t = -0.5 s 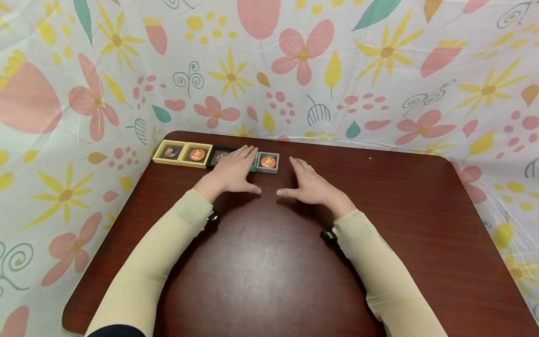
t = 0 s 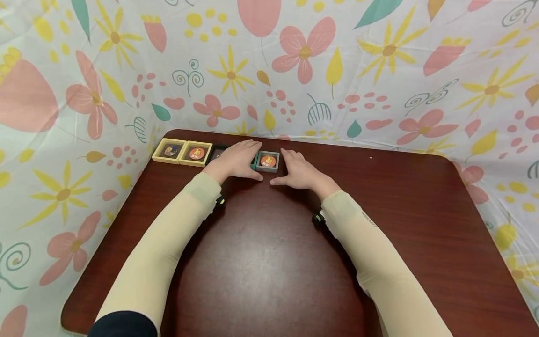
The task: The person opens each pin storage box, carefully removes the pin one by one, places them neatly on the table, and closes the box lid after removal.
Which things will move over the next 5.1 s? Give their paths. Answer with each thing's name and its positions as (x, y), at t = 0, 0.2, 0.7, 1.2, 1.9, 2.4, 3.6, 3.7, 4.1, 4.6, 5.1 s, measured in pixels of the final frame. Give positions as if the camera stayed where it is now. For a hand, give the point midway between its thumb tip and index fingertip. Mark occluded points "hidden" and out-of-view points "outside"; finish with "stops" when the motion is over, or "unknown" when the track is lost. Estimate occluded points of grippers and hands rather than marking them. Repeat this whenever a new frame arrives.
gray pin box with clear lid: (268, 161) (268, 161) (268, 162) (277, 170) (284, 199) (288, 218) (290, 226) stops
round orange pin: (268, 161) (268, 161) (268, 162) (277, 170) (284, 198) (288, 218) (290, 225) stops
left hand: (271, 161) (272, 160) (275, 164) (282, 170) (287, 201) (291, 221) (289, 229) stops
right hand: (285, 164) (284, 163) (285, 164) (288, 169) (295, 201) (301, 220) (306, 227) stops

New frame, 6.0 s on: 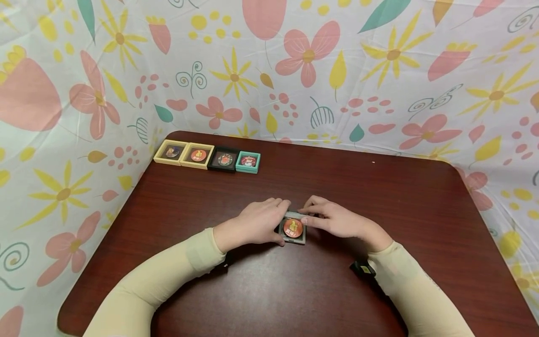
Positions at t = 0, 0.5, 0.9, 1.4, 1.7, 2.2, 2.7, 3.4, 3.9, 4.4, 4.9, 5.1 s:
round orange pin: (292, 228) (292, 228) (292, 228) (292, 228) (292, 228) (292, 228) (293, 226) (293, 226) (293, 226) (293, 227) (302, 220) (312, 210)
left hand: (296, 227) (298, 220) stops
right hand: (310, 218) (313, 213) (315, 209) (314, 205) (315, 194) (305, 218) (301, 226) (301, 230) (302, 230) (302, 230) (311, 222) (322, 213)

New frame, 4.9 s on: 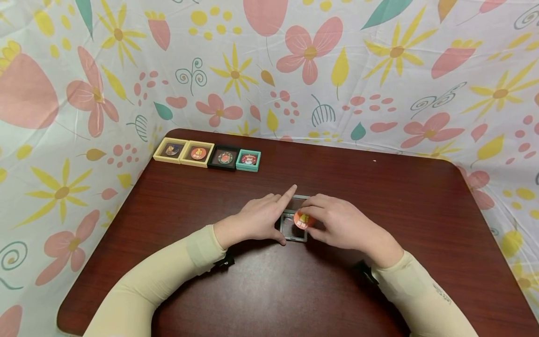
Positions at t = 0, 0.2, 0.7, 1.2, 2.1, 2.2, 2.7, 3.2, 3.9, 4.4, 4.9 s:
round orange pin: (303, 219) (314, 210) (355, 186) (385, 185) (420, 187) (426, 186) (448, 181) (453, 178) stops
right hand: (312, 222) (323, 212) (363, 188) (390, 186) (426, 186) (430, 185) (454, 181) (463, 180) (462, 179) (462, 178) (457, 170)

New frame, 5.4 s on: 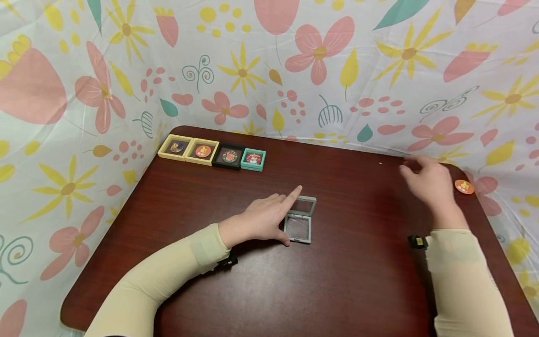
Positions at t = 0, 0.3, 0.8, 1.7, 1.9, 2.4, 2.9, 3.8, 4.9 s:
left hand: (305, 216) (305, 216) (306, 216) (308, 218) (308, 219) (305, 222) (304, 229) stops
right hand: (412, 163) (362, 172) (322, 196) (320, 207) (318, 213) (313, 223) (312, 226) stops

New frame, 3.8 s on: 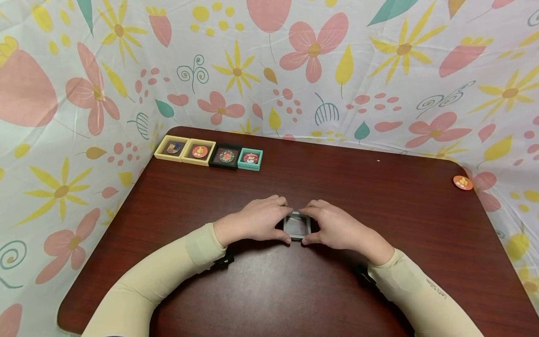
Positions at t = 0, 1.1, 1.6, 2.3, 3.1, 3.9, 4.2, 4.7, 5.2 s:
gray pin box with clear lid: (296, 226) (296, 227) (296, 226) (297, 226) (297, 226) (348, 196) (400, 182) (435, 178) (438, 177)
left hand: (301, 227) (301, 228) (301, 229) (270, 161) (265, 160) stops
right hand: (309, 227) (308, 227) (307, 227) (308, 227) (308, 228) (359, 200) (410, 184) (447, 178) (453, 178)

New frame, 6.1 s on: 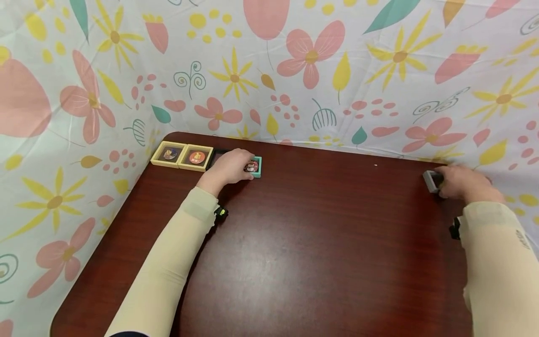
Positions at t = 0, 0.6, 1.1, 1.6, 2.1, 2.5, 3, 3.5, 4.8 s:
teal pin box with red pin: (252, 167) (272, 184) (297, 216) (301, 227) (301, 231) stops
left hand: (262, 168) (283, 182) (306, 215) (309, 228) (309, 233) (308, 233) (307, 235) stops
right hand: (447, 180) (447, 181) (447, 181) (447, 181) (449, 182) (443, 175) (380, 180) (336, 215) (313, 234)

